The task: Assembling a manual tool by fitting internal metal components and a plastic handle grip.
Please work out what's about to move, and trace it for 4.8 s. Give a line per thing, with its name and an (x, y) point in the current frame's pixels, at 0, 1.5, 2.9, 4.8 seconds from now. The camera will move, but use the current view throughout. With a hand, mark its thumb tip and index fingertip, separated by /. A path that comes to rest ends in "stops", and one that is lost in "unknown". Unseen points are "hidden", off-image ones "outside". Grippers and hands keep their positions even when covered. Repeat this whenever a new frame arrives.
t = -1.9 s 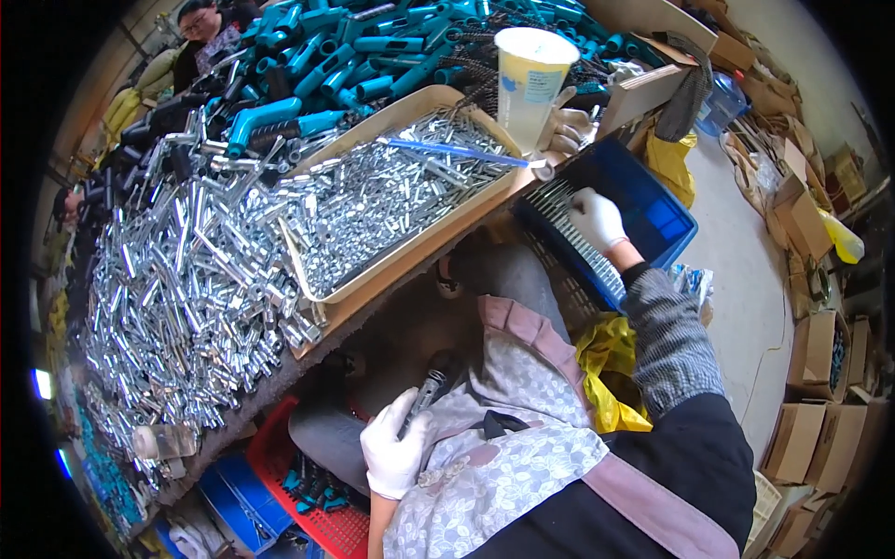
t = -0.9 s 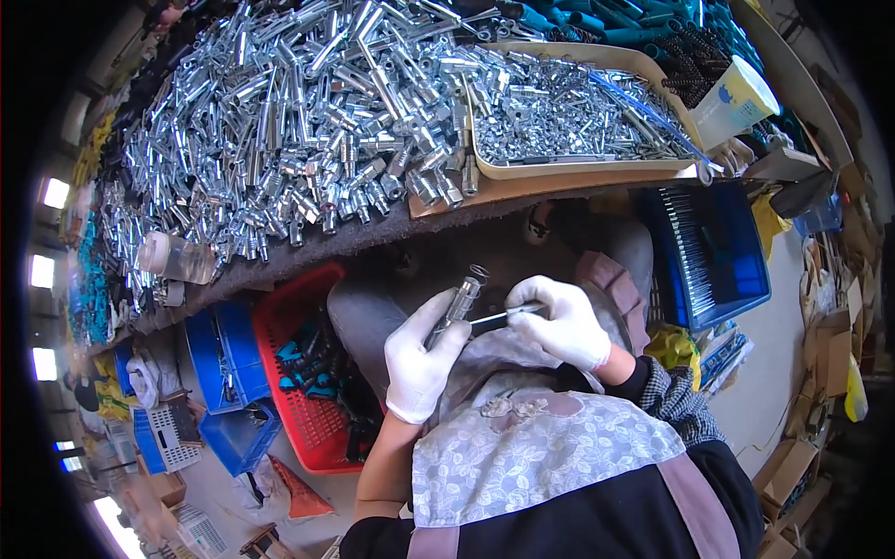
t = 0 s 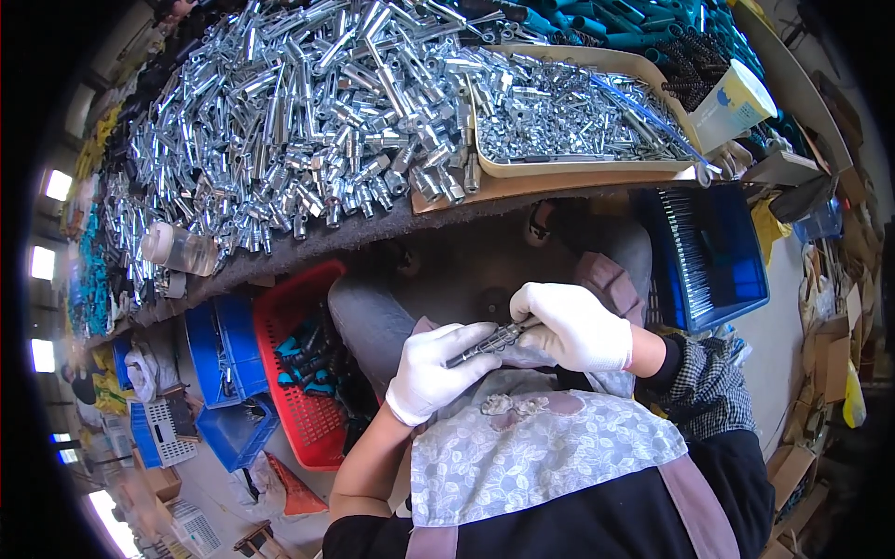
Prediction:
chrome metal valve tube: (482, 347) (467, 302) hidden hidden
teal slotted plastic sleeve: hidden hidden (515, 340) (489, 338)
left hand: (495, 365)/(490, 329) (465, 321)/(459, 295) (510, 367)/(504, 320) (497, 349)/(487, 323)
right hand: (525, 338)/(521, 315) (607, 29)/(597, 25) (534, 345)/(523, 318) (513, 321)/(511, 319)

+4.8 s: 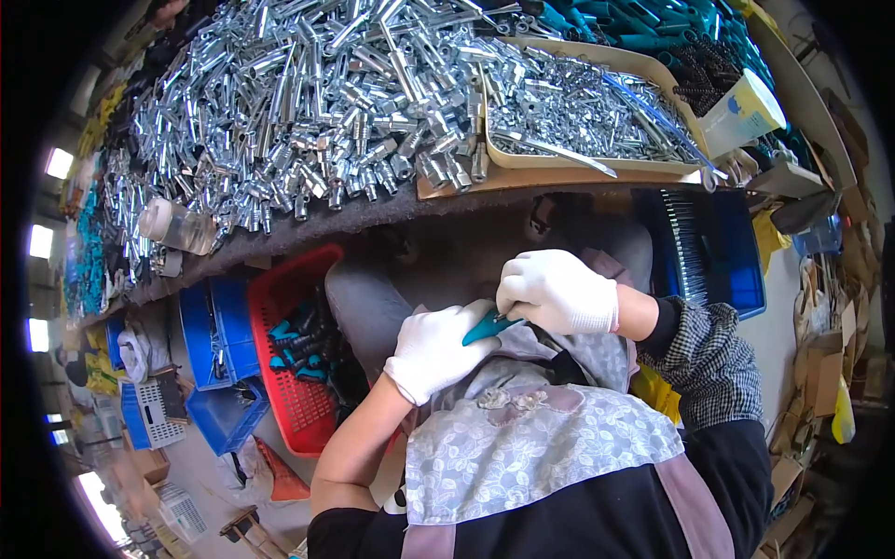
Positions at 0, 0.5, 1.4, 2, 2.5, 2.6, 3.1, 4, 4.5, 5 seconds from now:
teal slotted plastic sleeve: (488, 328) (490, 338) (513, 309) (502, 302) (515, 309) (510, 319) (487, 311) (476, 271) (483, 278) (485, 270)
left hand: (494, 340)/(486, 313) (502, 348)/(496, 319) (490, 337)/(494, 295) (489, 329)/(488, 288) (490, 336)/(494, 265) (491, 340)/(501, 262) (496, 330)/(484, 253) (473, 308)/(456, 268) (481, 310)/(468, 275) (483, 302)/(468, 270)
right hand: (513, 313)/(511, 310) (510, 333)/(514, 309) (555, 129)/(557, 133) (541, 103)/(540, 107) (509, 286)/(513, 267) (504, 301)/(504, 285) (516, 323)/(495, 287) (554, 148)/(540, 141) (495, 293)/(499, 292) (496, 290)/(503, 282)

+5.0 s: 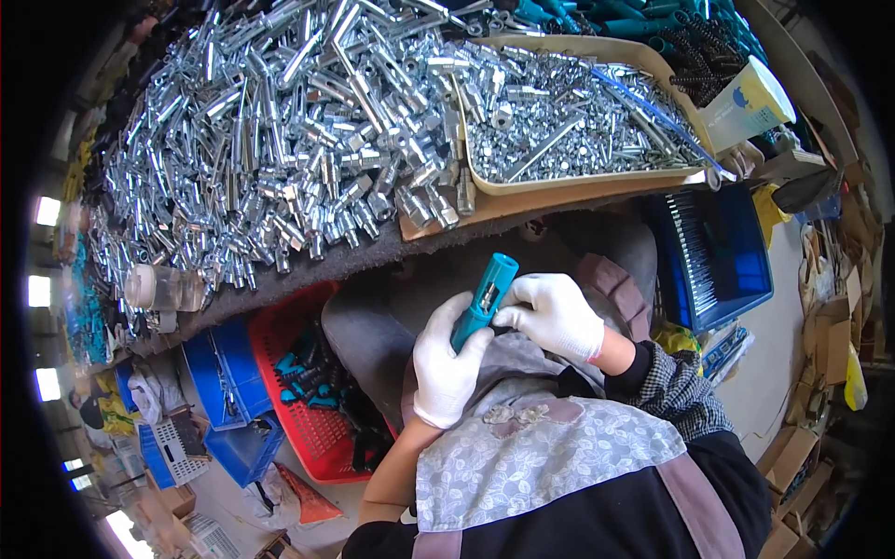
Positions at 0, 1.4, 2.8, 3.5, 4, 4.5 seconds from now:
chrome metal valve tube: hidden (381, 353) (483, 415) (490, 405) hidden hidden
teal slotted plastic sleeve: (484, 300) (344, 266) (514, 340) (513, 339) (527, 323) (526, 316)
black plastic grip sleeve: hidden hidden (547, 273) (538, 261) (509, 347) (507, 338)
left hand: (486, 334)/(466, 302) (325, 301)/(364, 267) (512, 372)/(504, 328) (505, 351)/(515, 318) (523, 374)/(511, 319) (526, 370)/(506, 326)
right hand: (498, 322)/(504, 311) outside (579, 268)/(538, 210) (559, 254)/(530, 221) (565, 235)/(551, 221) (658, 62)/(654, 59)

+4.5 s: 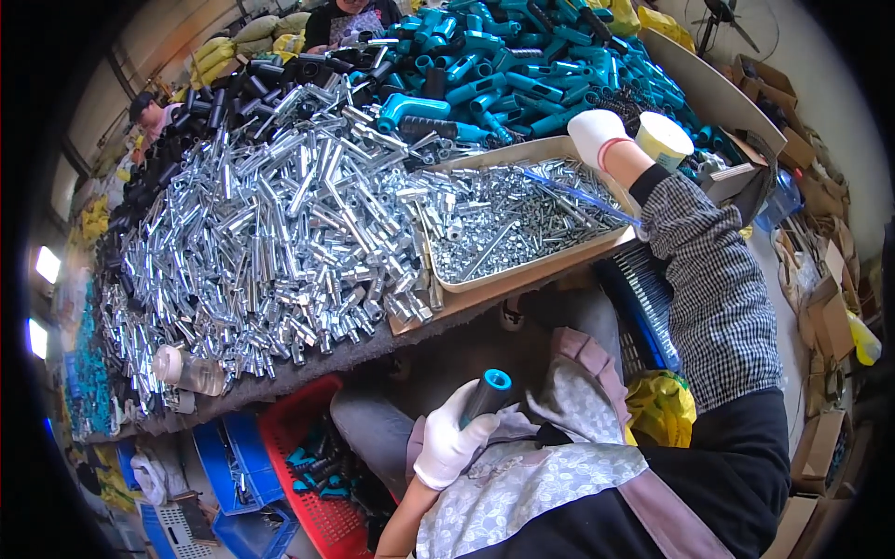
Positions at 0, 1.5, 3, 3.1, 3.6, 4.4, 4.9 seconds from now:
teal slotted plastic sleeve: (496, 380) (430, 359) (446, 445) hidden hidden hidden hidden
black plastic grip sleeve: (484, 400) (424, 383) (476, 434) (473, 420) (452, 420) (427, 414) (451, 439)
teal pistol handle with black ribbed grip: (439, 130) (411, 112) (521, 417) (545, 412) (481, 396) (418, 397) (496, 414)
left hand: (499, 418)/(484, 393) (446, 394)/(417, 364) (479, 461)/(470, 428) (466, 446)/(456, 406) (458, 437)/(442, 420) (441, 420)/(426, 410) (436, 450)/(429, 441)
right hand: (581, 145)/(578, 142) (440, 137)/(438, 106) (526, 423)/(495, 414) (507, 399)/(496, 406) (521, 405)/(491, 384) (494, 422)/(464, 406) (470, 383)/(475, 386)

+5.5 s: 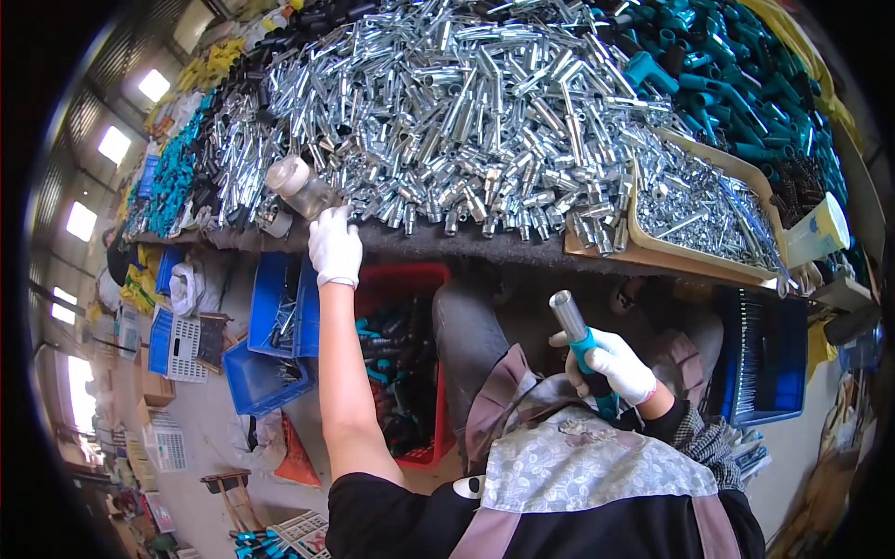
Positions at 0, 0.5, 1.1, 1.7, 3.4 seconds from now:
chrome metal valve tube: (566, 313) (563, 339) (579, 368) (575, 367) hidden
teal slotted plastic sleeve: (585, 351) (592, 354) (611, 374) (606, 375) hidden
teal pistol handle with black ribbed grip: (608, 404) (669, 356) (685, 369) (690, 369) (558, 367)
small chrome nozzle fitting: hidden (492, 301) (558, 352) (545, 355) hidden
left hand: (352, 227)/(348, 211) (486, 310)/(488, 294) (554, 369)/(573, 356) (550, 368)/(553, 350) (558, 388)/(559, 352)
right hand: (586, 357)/(556, 342) (574, 368)/(570, 325) (594, 388)/(584, 364) (586, 388)/(586, 360) (544, 366)/(545, 363)

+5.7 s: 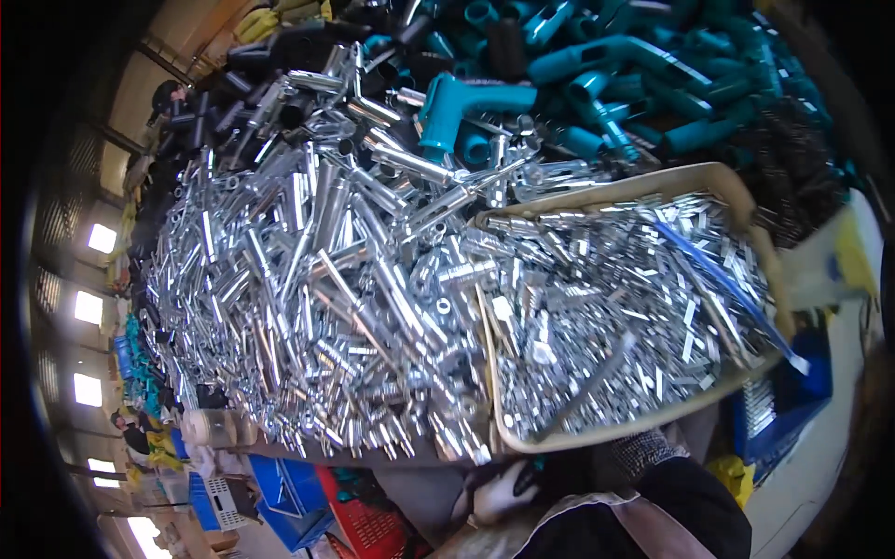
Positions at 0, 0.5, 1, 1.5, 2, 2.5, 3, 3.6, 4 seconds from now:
teal pistol handle with black ribbed grip: (526, 478) (532, 453) (473, 492) (404, 527) (332, 553) hidden hidden hidden hidden
left hand: (533, 482)/(526, 465) (538, 466)/(529, 445) (542, 465)/(544, 453) (553, 461)/(547, 453) outside/(328, 550) (413, 526)/(403, 518) (387, 500)/(386, 487) (451, 188)/(451, 186) (413, 424)/(383, 380)
right hand: (506, 381)/(508, 379) (572, 430)/(566, 424) (492, 454)/(494, 446) (520, 424)/(515, 416) (585, 407)/(574, 404) (544, 465)/(539, 462) (579, 270)/(562, 255) (558, 107)/(555, 106) (519, 113)/(523, 101)

